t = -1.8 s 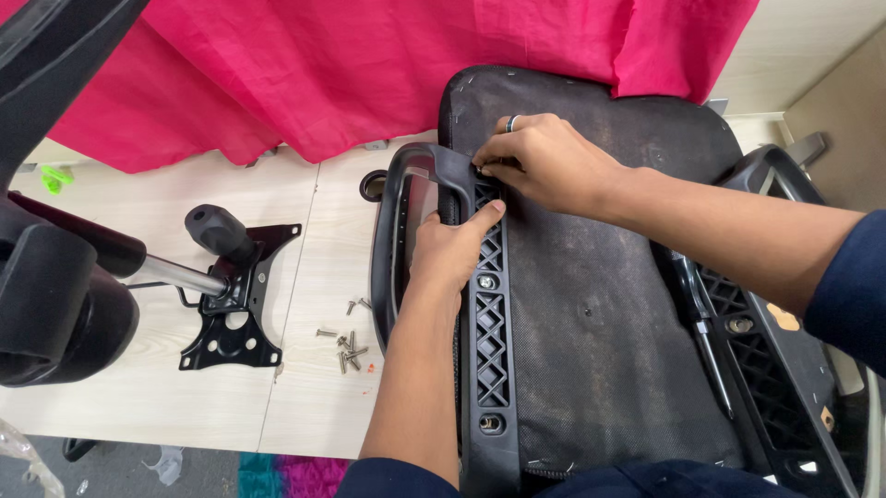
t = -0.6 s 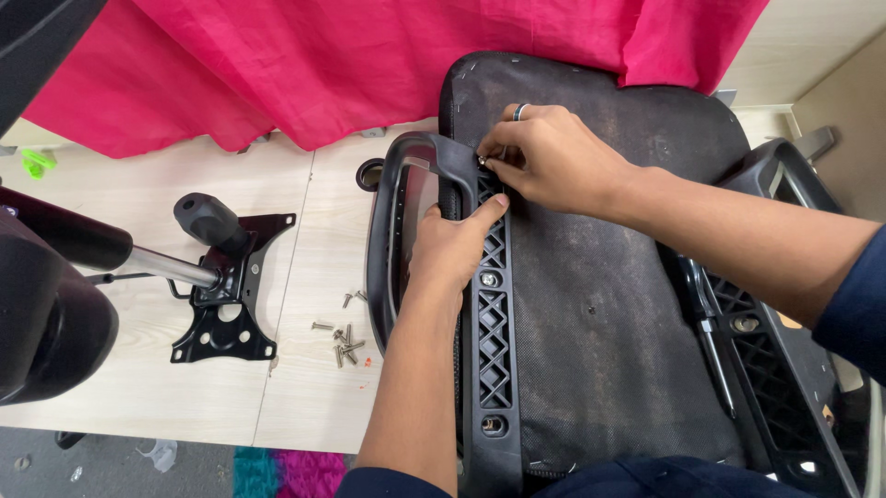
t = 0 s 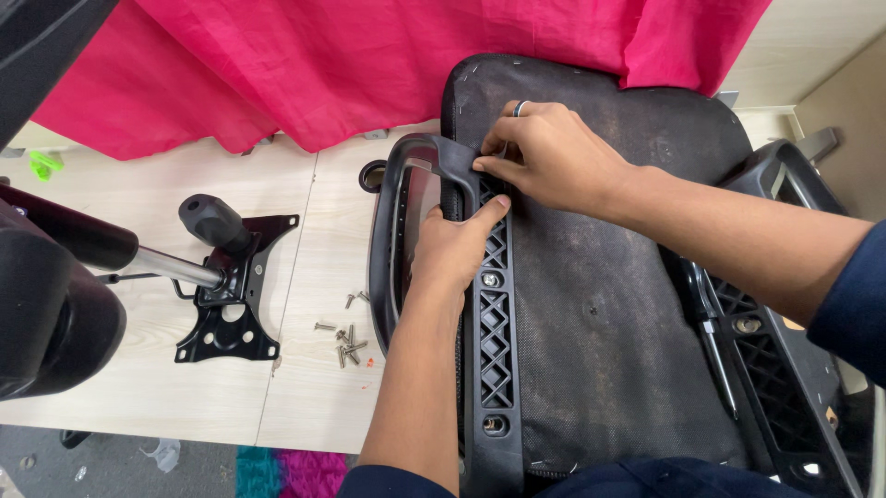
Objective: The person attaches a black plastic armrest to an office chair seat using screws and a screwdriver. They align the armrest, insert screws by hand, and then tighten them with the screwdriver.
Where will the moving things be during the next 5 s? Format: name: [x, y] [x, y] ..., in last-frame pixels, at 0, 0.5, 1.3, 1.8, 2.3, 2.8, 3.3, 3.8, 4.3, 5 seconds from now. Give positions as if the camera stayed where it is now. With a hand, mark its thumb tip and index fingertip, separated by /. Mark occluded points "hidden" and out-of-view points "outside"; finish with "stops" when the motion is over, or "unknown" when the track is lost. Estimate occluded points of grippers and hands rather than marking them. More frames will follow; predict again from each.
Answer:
left hand: [510, 202]/[453, 213] [508, 203]/[463, 216] [509, 203]/[462, 215] [508, 201]/[460, 213] [507, 202]/[458, 214] [508, 204]/[456, 214] [504, 200]/[444, 211] [504, 197]/[474, 221] stops

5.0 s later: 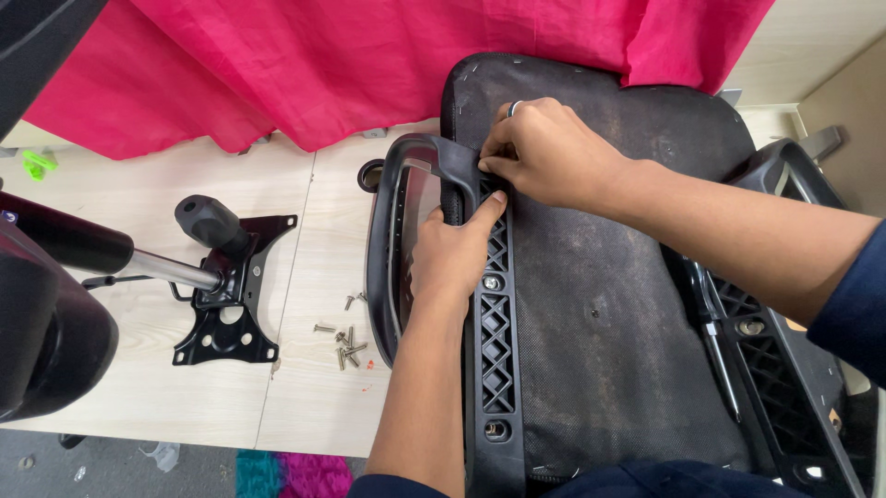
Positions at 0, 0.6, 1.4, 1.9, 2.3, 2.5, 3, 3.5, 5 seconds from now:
left hand: [504, 197]/[470, 220] [502, 197]/[437, 210] [502, 196]/[442, 212] [502, 198]/[433, 214] [501, 198]/[447, 215] [502, 197]/[446, 215] [502, 198]/[446, 215] [503, 201]/[461, 219] [501, 202]/[457, 223]

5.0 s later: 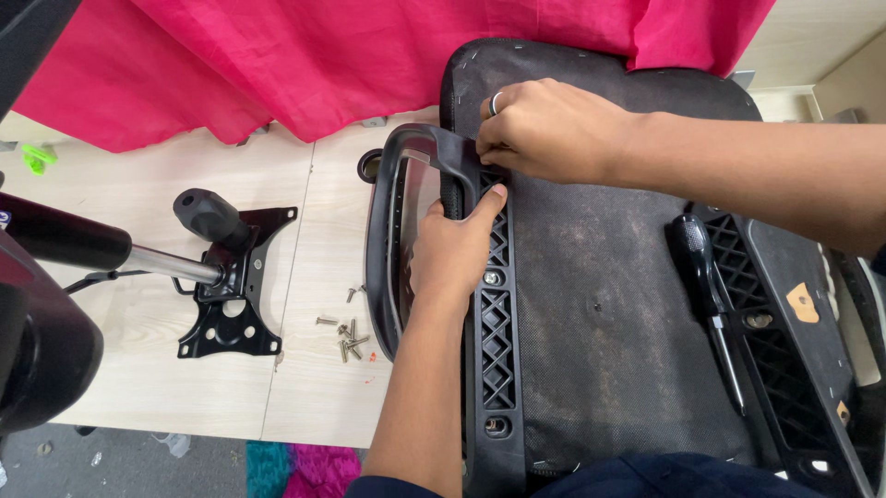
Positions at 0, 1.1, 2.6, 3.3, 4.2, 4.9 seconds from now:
black plastic armrest: [490, 260] [484, 257] [482, 282] stops
left hand: [504, 193]/[460, 213] [503, 189]/[465, 215] [438, 320]/[440, 309] [378, 373]/[378, 359] [365, 347]/[348, 349] [346, 326]/[333, 328]
right hand: [491, 163]/[487, 150] [529, 185]/[521, 181] [526, 280]/[518, 254] [535, 300]/[522, 275] [546, 280]/[533, 262] [540, 280]/[529, 261]

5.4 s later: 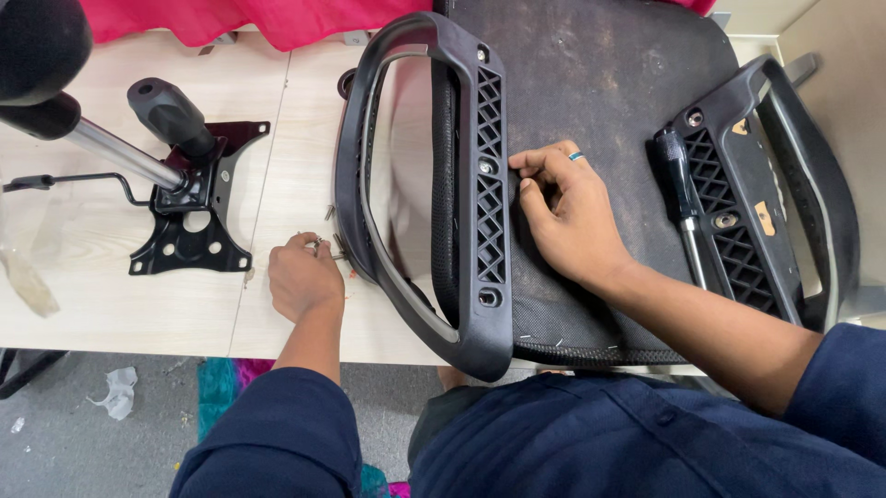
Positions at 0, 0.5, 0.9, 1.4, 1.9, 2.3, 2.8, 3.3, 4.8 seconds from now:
small silver screw: hidden [305, 237] [308, 241] [333, 225] [439, 191] [496, 237] [527, 264] [497, 294] [483, 293]
left hand: [325, 249]/[316, 242] [299, 250]/[290, 228] [308, 255]/[299, 253] [344, 241]/[336, 243] [451, 209]/[442, 223] [515, 234]/[496, 251] [467, 208]/[407, 216] [480, 221]/[448, 252] [472, 221]/[452, 250]
right hand: [526, 183]/[516, 166] [525, 183]/[515, 168] [526, 183]/[516, 168] [529, 182]/[522, 165] [507, 221]/[483, 182] [512, 251]/[495, 228] [538, 255]/[514, 232] [507, 297]/[499, 275] [489, 305]/[475, 285]

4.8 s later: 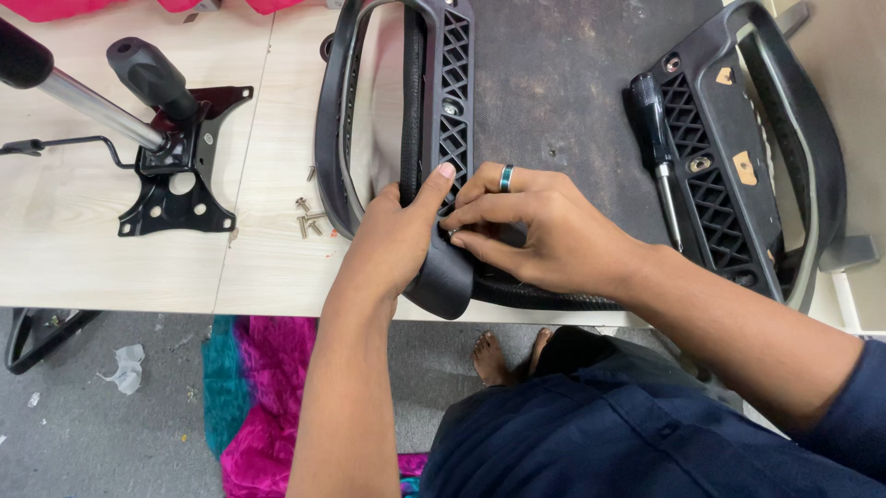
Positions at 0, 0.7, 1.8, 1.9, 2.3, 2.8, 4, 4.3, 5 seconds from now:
left hand: [444, 165]/[431, 204] [445, 168]/[435, 200] [441, 163]/[430, 197] [443, 163]/[433, 196] [445, 164]/[433, 200] [468, 152]/[405, 117] [471, 135]/[422, 169] stops
right hand: [458, 243]/[445, 224] [454, 234]/[448, 221] [454, 248]/[454, 219] [460, 248]/[445, 226] [455, 246]/[447, 215] [467, 243]/[471, 220] [456, 250]/[459, 235] stops

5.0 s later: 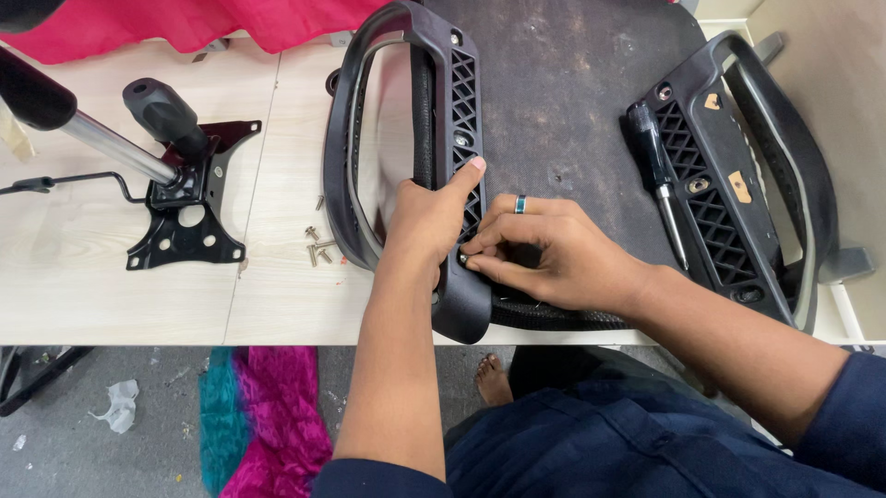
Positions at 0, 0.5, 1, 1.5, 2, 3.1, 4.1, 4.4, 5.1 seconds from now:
left hand: [480, 164]/[436, 194] [481, 162]/[440, 188] [484, 163]/[455, 186] [484, 163]/[469, 187] [486, 166]/[460, 198] [482, 173]/[451, 199] [484, 168]/[467, 195] [485, 171]/[451, 204] [484, 168]/[459, 197]

